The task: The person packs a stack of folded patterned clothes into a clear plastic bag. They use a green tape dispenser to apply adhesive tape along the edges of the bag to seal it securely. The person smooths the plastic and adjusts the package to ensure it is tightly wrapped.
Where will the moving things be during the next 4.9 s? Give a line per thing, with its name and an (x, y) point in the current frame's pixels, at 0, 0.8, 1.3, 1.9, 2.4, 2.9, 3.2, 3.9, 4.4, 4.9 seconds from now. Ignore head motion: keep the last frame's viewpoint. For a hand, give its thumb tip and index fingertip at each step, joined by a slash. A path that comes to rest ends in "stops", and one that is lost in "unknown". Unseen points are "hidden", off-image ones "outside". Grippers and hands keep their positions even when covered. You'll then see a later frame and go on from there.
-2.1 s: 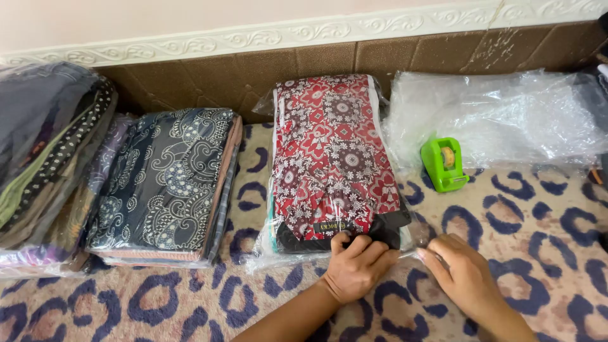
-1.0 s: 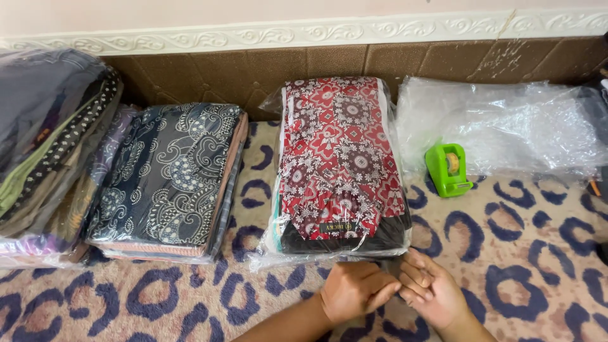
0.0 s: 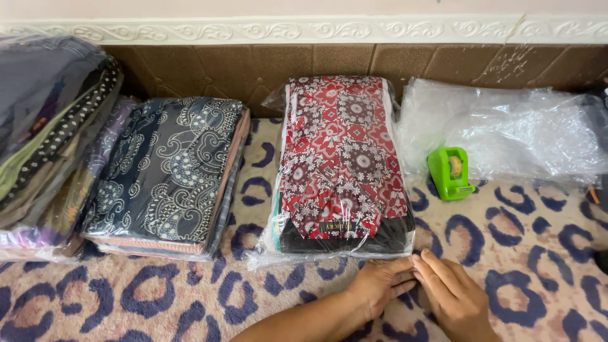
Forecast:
left hand: (414, 258)/(413, 254) (416, 259)/(414, 264) (417, 269)/(431, 273) (420, 259)/(416, 266) (382, 257)/(389, 251) (365, 264)/(374, 254) (377, 261)/(364, 255) (377, 257)/(364, 258) (375, 259)/(373, 255) (374, 257)/(363, 259)
right hand: (423, 274)/(417, 259) (414, 280)/(412, 264) (421, 275)/(418, 287) (409, 280)/(419, 300) (397, 261)/(395, 265) (397, 254)/(389, 255) (386, 260)/(390, 252) (387, 259)/(382, 253) (382, 256)/(382, 256) (469, 193)/(468, 189)

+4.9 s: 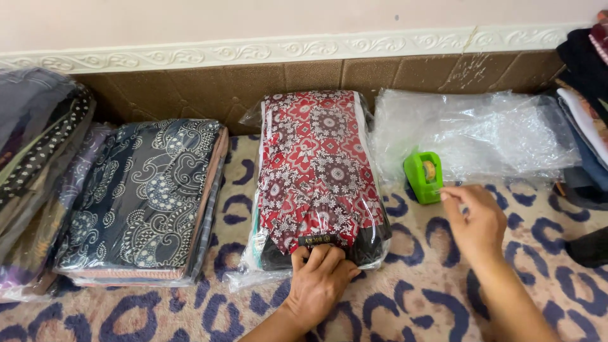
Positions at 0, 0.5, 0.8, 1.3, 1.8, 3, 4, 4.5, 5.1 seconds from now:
strip of clear adhesive tape: hidden hidden hidden hidden (444, 193) (368, 277) (369, 269) (368, 269) hidden
left hand: (359, 267)/(348, 270) (361, 263)/(347, 267) (359, 265)/(348, 267) (360, 264)/(348, 266) (359, 268)/(349, 269) (361, 269)/(351, 271) (357, 273)/(356, 269) (350, 274)/(357, 268) (351, 278)/(354, 272)
right hand: (446, 195)/(444, 191) (442, 186)/(439, 189) (439, 186)/(440, 185) (448, 197)/(451, 196) (443, 199)/(445, 197) (373, 283)/(372, 277) (372, 273)/(370, 266) (371, 272)/(370, 265) (369, 272)/(369, 273)

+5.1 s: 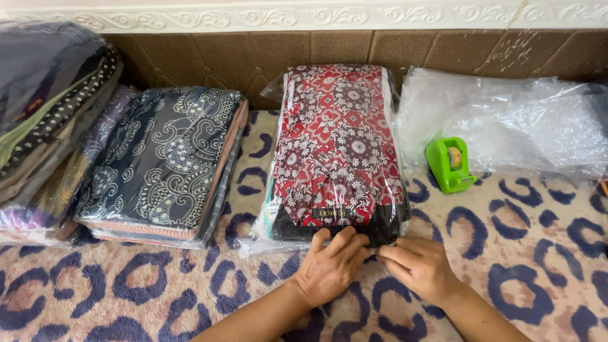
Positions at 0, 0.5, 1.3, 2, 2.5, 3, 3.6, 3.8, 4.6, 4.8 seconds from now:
red floral clothes stack in clear plastic bag: (337, 155) (338, 157) (340, 154) (338, 154) (344, 153) (342, 155) (350, 159) (355, 157) (345, 175) (345, 175)
left hand: (360, 255)/(364, 250) (361, 256)/(365, 250) (363, 262)/(369, 249) (365, 249)/(361, 248) (359, 248)/(358, 247) (359, 251)/(356, 253) (295, 214)/(262, 186) (283, 214)/(255, 186) (272, 211)/(252, 180) (260, 119)/(247, 97)
right hand: (380, 252)/(380, 252) (377, 256)/(373, 252) (380, 255)/(377, 249) (377, 253)/(381, 248) (383, 251)/(384, 247) (379, 250)/(383, 248) (401, 268)/(398, 251) (417, 265)/(419, 237) (425, 217)/(427, 184) (421, 129)/(430, 93)

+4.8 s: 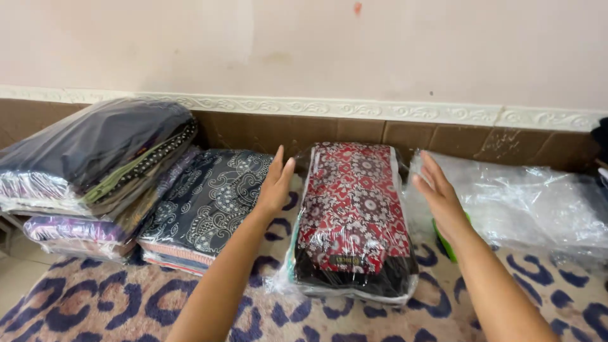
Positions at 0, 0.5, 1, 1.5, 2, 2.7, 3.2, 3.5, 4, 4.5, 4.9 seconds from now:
red floral clothes stack in clear plastic bag: (353, 219) (340, 207) (342, 210) (342, 208) (339, 204) stops
left hand: (292, 162)/(282, 148) (307, 165)/(297, 148) (300, 170)/(296, 158) (298, 176)/(295, 169) (316, 259)/(285, 214) (288, 272)/(284, 286) (294, 264)/(262, 270) (314, 284)/(297, 275) (307, 275)/(291, 282) (289, 279)/(277, 278) (291, 274)/(276, 284)
right hand: (414, 178)/(422, 155) (364, 156)/(377, 148) (367, 159)/(377, 150) (371, 162)/(381, 158) (369, 230)/(375, 202) (320, 281)/(330, 278) (309, 275)/(317, 278) (307, 278)/(318, 282) (309, 273)/(316, 280) (304, 279)/(313, 281) (298, 282)/(297, 274)

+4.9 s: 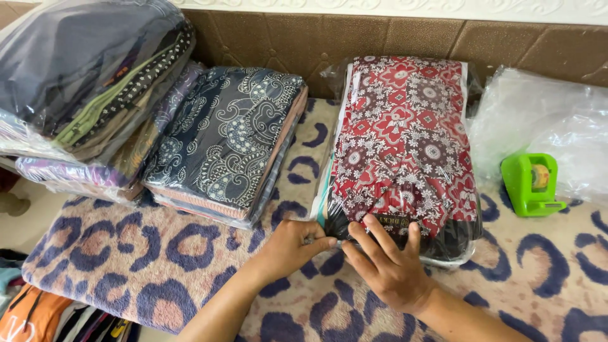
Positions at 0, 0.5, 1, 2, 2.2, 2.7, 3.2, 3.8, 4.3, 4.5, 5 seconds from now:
left hand: (337, 243)/(319, 252) (334, 266)/(324, 237) (329, 246)/(312, 243) (320, 246)/(320, 267) (323, 248)/(337, 279) (347, 280)/(308, 271) (323, 265)/(329, 278) (335, 244)/(332, 226) (342, 251)/(350, 244) (339, 247)/(347, 251) (344, 251)/(355, 246)
right hand: (345, 253)/(345, 245) (337, 244)/(341, 251) (338, 249)/(344, 243) (325, 246)/(318, 245) (321, 248)/(328, 263) (324, 249)/(343, 263) (327, 260)/(322, 276) (346, 252)/(349, 255) (358, 232)/(362, 240) (362, 229)/(376, 250) (370, 244)/(380, 258)

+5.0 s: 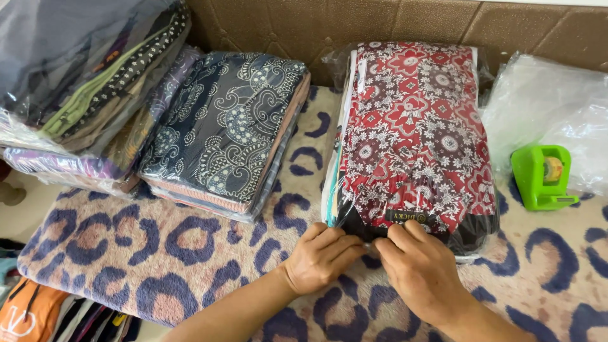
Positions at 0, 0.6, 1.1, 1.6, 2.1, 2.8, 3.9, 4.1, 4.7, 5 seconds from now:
left hand: (355, 251)/(366, 245) (367, 244)/(368, 239) (361, 239)/(359, 240) (353, 252)/(360, 243) (361, 245)/(358, 244) stops
right hand: (381, 243)/(391, 258) (382, 246)/(390, 264) (374, 243)/(377, 249) (379, 243)/(379, 255) (414, 234)/(413, 233) (574, 191)/(566, 191) (574, 200)/(569, 201) (570, 206)/(572, 205) (573, 209)/(571, 209) (577, 209)/(573, 208)

